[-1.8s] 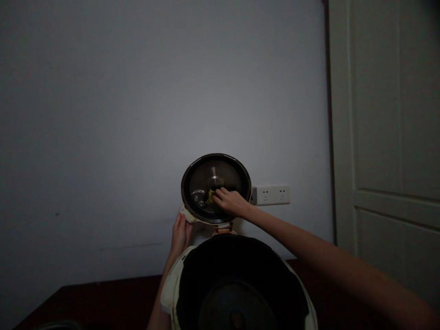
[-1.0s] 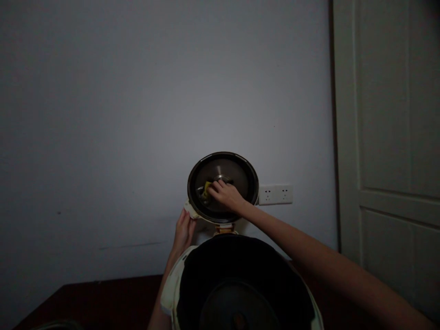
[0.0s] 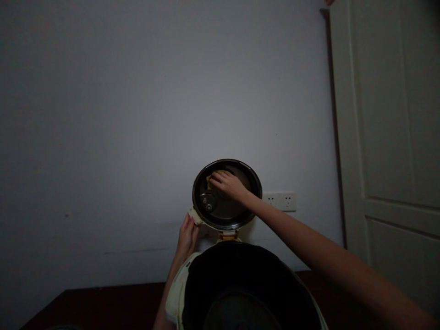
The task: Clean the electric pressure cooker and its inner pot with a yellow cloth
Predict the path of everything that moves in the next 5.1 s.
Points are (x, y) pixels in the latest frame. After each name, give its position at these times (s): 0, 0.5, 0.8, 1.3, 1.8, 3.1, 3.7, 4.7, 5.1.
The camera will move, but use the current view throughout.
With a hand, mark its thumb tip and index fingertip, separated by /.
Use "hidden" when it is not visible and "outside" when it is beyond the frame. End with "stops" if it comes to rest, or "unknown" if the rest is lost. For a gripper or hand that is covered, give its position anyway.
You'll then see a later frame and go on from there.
yellow cloth with dark backing: (212, 181) (238, 194) (218, 205) (225, 177) (210, 184) (217, 193) (227, 189) (228, 177) (236, 198)
right hand: (216, 186)/(210, 182) (239, 203)/(236, 201) (223, 211)/(220, 209) (227, 187)/(224, 177) (213, 189)/(207, 184) (225, 203)/(215, 194) (234, 199)/(225, 188) (235, 185)/(227, 176) (241, 209)/(234, 200)

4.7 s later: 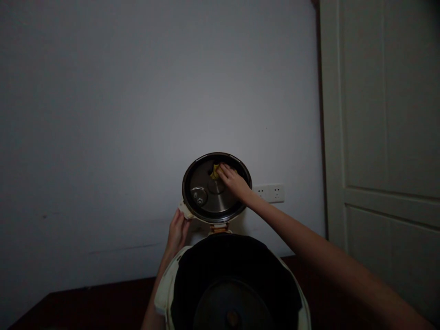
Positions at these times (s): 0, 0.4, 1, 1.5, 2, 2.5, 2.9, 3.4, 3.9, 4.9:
yellow cloth with dark backing: (218, 171) (227, 192) (210, 198) (221, 191) (218, 186) (211, 189) (209, 195) (217, 172) (217, 206) (208, 176)
right hand: (225, 179)/(217, 171) (231, 202)/(225, 194) (216, 205)/(207, 199) (227, 199)/(218, 192) (224, 195)/(216, 187) (220, 196)/(211, 189) (217, 201)/(207, 195) (223, 180)/(216, 172) (221, 212)/(217, 206) (215, 184)/(208, 176)

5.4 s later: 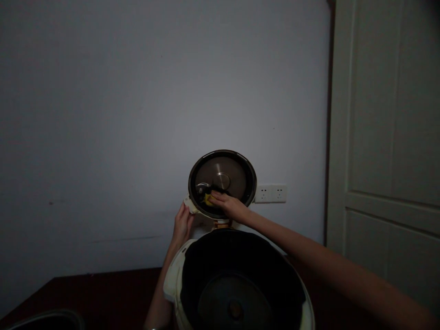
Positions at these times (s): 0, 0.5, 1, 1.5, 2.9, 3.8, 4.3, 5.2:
yellow cloth with dark backing: (211, 198) (202, 179) (229, 170) (216, 204) (198, 178) (206, 170) (231, 166) (224, 186)
right hand: (220, 205)/(208, 200) (209, 185)/(201, 183) (235, 179)/(228, 173) (224, 210)/(217, 205) (199, 189)/(193, 186) (209, 174)/(202, 171) (238, 171)/(230, 164) (234, 195)/(224, 188)

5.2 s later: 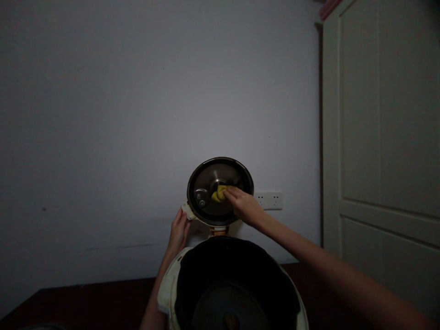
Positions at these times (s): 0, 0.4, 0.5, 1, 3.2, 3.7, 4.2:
yellow cloth with dark backing: (221, 192) (230, 162) (236, 165) (242, 198) (225, 225) (212, 227) (255, 191)
right hand: (232, 201)/(222, 195) (231, 174)/(222, 169) (236, 176)/(228, 170) (245, 209)/(242, 205) (237, 227)/(228, 228) (220, 230)/(208, 225) (256, 195)/(250, 198)

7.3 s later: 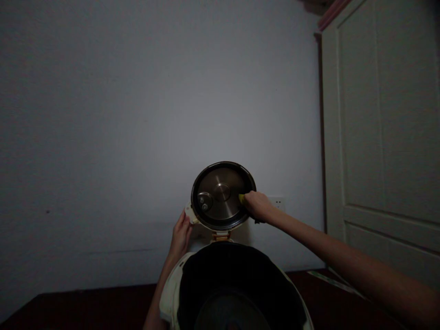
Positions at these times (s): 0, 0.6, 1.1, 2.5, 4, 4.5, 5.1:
yellow cloth with dark backing: (245, 200) (219, 218) (208, 238) (226, 237) (200, 219) stops
left hand: (190, 215)/(189, 207) (190, 215)/(189, 207) (191, 215)/(190, 208) (190, 215)/(189, 208) (175, 214)/(192, 206) stops
right hand: (247, 203)/(246, 204) (226, 221)/(220, 218) (221, 238)/(206, 236) (239, 238)/(232, 242) (203, 223)/(198, 221) (206, 223)/(202, 219) (199, 220)/(201, 216)

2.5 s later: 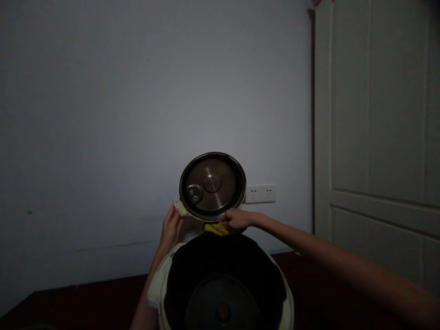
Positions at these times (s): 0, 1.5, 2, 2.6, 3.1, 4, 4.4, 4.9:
yellow cloth with dark backing: (217, 227) (191, 212) (194, 214) (194, 212) (187, 209) (215, 212) (243, 218) (235, 231)
left hand: (180, 208)/(180, 201) (165, 208)/(182, 200) (166, 208)/(181, 199) (167, 208)/(181, 199) (167, 208)/(181, 199) (171, 207)/(180, 199) (175, 207)/(182, 201) (178, 207)/(181, 202)
right hand: (230, 228)/(223, 231) (193, 215)/(188, 214) (197, 215)/(194, 212) (189, 212)/(192, 209) (183, 209)/(191, 204) (211, 211)/(217, 210) (238, 215)/(238, 211) (235, 231)/(232, 232)

